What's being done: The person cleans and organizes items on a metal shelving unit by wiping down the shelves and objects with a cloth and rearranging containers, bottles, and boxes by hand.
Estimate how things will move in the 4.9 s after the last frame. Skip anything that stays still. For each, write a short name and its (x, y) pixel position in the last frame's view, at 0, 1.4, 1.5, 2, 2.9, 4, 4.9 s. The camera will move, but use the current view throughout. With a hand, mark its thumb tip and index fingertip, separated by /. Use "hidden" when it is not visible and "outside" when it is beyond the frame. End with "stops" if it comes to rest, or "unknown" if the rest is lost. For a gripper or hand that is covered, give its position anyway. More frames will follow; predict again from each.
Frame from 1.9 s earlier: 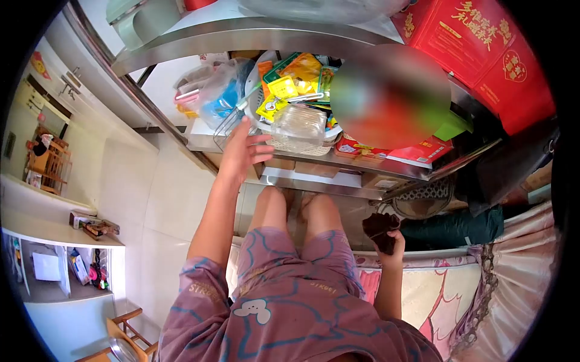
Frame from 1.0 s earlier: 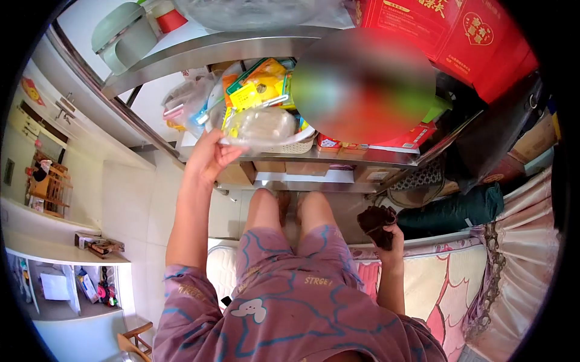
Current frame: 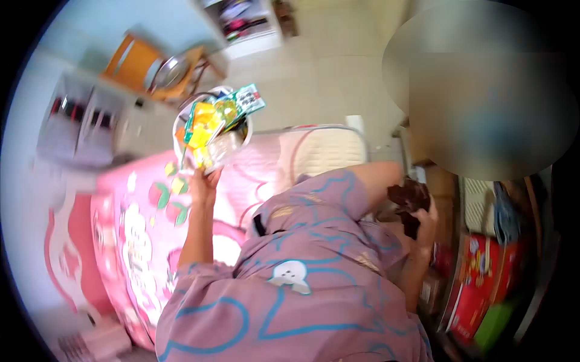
dark brown cloth: (410, 201) (419, 237) (423, 240) (509, 291) hidden hidden (511, 295)
curved wooden massage stick: (533, 213) (533, 213) (533, 213) (533, 213) (535, 170) (374, 116) (391, 77)
ribbed wooden massage roller: (518, 201) (518, 201) (518, 201) (518, 201) (518, 201) (511, 191) (488, 235)
left hand: (202, 166)/(202, 160) (250, 151)/(256, 155) (265, 143)/(269, 148) (462, 125)/(462, 114) (475, 129)/(482, 122) (335, 154)/(335, 151) (379, 142)/(380, 126)
right hand: (415, 210)/(416, 188) (420, 247)/(434, 233) (425, 252)/(440, 237) (509, 295)/(520, 291) (539, 211)/(544, 211) (518, 202)/(519, 191) (484, 237)/(491, 223)

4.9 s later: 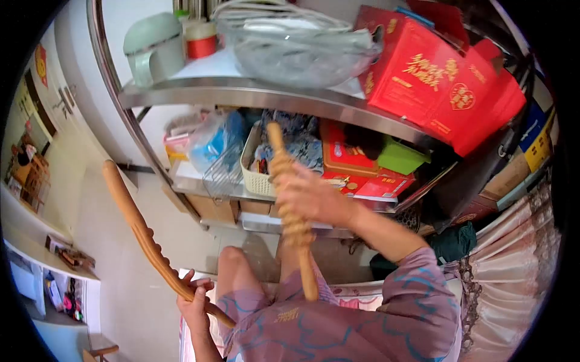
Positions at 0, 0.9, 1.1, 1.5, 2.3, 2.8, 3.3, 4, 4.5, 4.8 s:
curved wooden massage stick: (154, 253) (164, 311) (199, 299) (218, 253) (400, 285) (415, 341) (425, 322) stops
ribbed wooden massage roller: (292, 208) (195, 289) (238, 288) (283, 274) (390, 306) (407, 347) (411, 335) stops
blue camouflage hat: (301, 140) (301, 140) (301, 140) (301, 140) (301, 140) (301, 140) (301, 140) (296, 131) (163, 255) (63, 257)
left hand: (202, 285)/(190, 273) (216, 285)/(211, 249) (248, 278)/(242, 237) (278, 277)/(279, 236) (288, 273)/(292, 264) (279, 266)/(283, 259) (310, 198)/(309, 180) (272, 138)/(293, 132) (69, 265)/(66, 253) (52, 272)/(40, 270)
right hand: (294, 208)/(284, 203) (266, 325)/(242, 293) (298, 326)/(271, 310) (297, 309)/(288, 293) (362, 340)/(373, 330) (386, 360)/outside (405, 316)/(415, 310) (386, 303)/(390, 295) (357, 280)/(358, 273) (330, 247)/(330, 241)

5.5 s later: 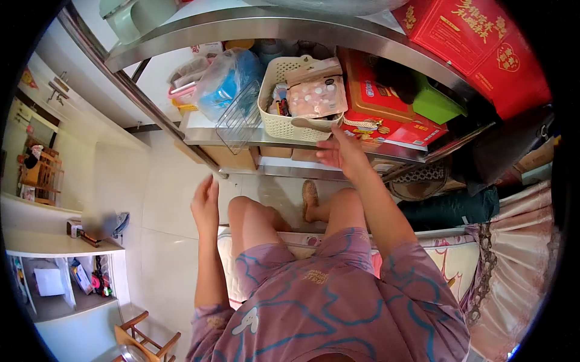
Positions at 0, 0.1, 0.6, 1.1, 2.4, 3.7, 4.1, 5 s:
metal wire rack: (238, 119) (238, 119) (224, 131) (248, 103) (312, 96) (178, 280) (171, 345) (232, 354)
cream perforated basket: (302, 100) (302, 100) (302, 100) (302, 100) (302, 100) (172, 283) (169, 349) (229, 357)
left hand: (217, 182)/(212, 175) (216, 154)/(210, 148) (198, 143)/(203, 140) (208, 126)/(211, 122) (292, 109)/(294, 121) (192, 320)/(185, 308) (202, 358)/(196, 347) outside
right hand: (334, 125)/(325, 135) (330, 147)/(322, 155) (357, 221)/(351, 222) (342, 210)/(335, 208) (358, 222)/(353, 219) (360, 329)/(349, 330) (293, 299)/(273, 311) (278, 258)/(274, 251)

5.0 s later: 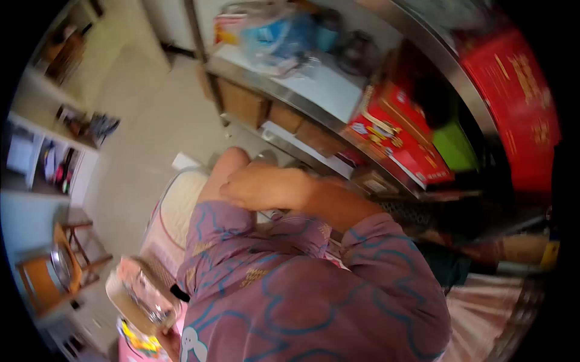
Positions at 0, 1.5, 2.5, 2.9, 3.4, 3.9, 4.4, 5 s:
clear plastic bag with blue packs: (276, 38) (276, 38) (221, 101) (187, 188) (206, 214) (216, 204) (227, 208) (224, 193)
left hand: (155, 319)/(155, 311) (248, 50)/(251, 43) (158, 30)/(166, 35) (162, 179)/(177, 151) (185, 159)/(210, 179) (190, 147)/(202, 169) (203, 173)/(210, 144) (186, 211)/(180, 211)
right hand: (235, 204)/(234, 196) (312, 70)/(308, 55) (292, 63)/(292, 68) (220, 166)/(217, 158) (214, 185)/(197, 161) (221, 208)/(223, 205) (209, 170)/(199, 169) (247, 159)/(251, 164)

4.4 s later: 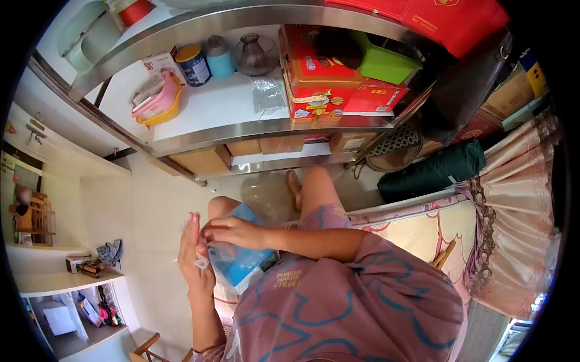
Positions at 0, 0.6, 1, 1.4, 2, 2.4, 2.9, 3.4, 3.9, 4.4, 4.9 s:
dark brown cloth: (339, 48) (339, 48) (339, 48) (339, 48) (296, 62) (214, 124) stops
clear plastic bag with blue packs: (239, 253) (236, 241) (240, 252) (174, 243) (172, 268) (156, 247) (159, 251) (148, 277) (148, 311) (157, 308) (149, 331)
silver scouring cloth: (269, 96) (269, 96) (269, 96) (269, 96) (269, 96) (269, 96) (270, 103) (254, 167) (221, 216) (156, 254) (180, 239)
left hand: (204, 242)/(195, 217) (217, 274)/(214, 277) (223, 238)/(237, 250) (133, 254)/(153, 259) (132, 280)/(147, 278) (127, 267)/(142, 267) (131, 267)/(145, 265) (126, 272)/(139, 265) (127, 289)/(137, 280) (123, 296)/(135, 285) (120, 320)/(130, 311)
right hand: (210, 235)/(203, 238) (234, 204)/(239, 205) (228, 219)/(223, 209) (342, 64)/(352, 54) (293, 67)/(292, 57) (218, 120)/(221, 105) (270, 106)/(272, 98) (252, 166)/(247, 161) (217, 217)/(214, 212) (153, 263)/(150, 257) (175, 247)/(173, 242)

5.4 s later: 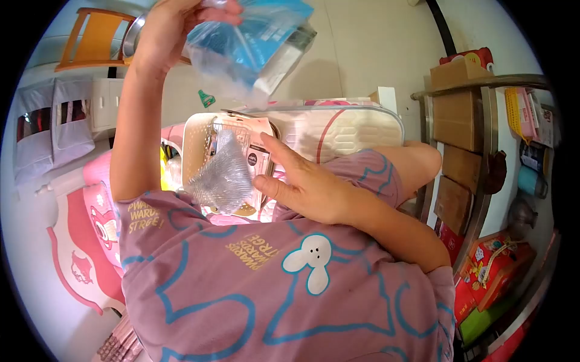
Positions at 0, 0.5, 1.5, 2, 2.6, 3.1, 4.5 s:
dark brown cloth: (496, 172) (496, 172) (496, 172) (498, 168) (497, 171) (522, 198) (505, 107)
clear plastic bag with blue packs: (251, 45) (190, 158) (286, 174) hidden hidden hidden hidden
stacked pink and yellow baskets: (524, 114) (524, 114) (524, 114) (524, 114) (528, 137) (436, 77) (402, 81)
left hand: outside (101, 138)/(112, 137) (451, 171)/(456, 163) (519, 119)/(511, 115) (523, 135)/(521, 134) (421, 89)/(421, 91) (385, 85)/(383, 87)
right hand: (265, 180)/(267, 143) (327, 166)/(324, 145) (490, 206)/(492, 202) (495, 169)/(501, 169) (505, 178)/(503, 177) (536, 200)/(534, 195) (511, 84)/(512, 85)

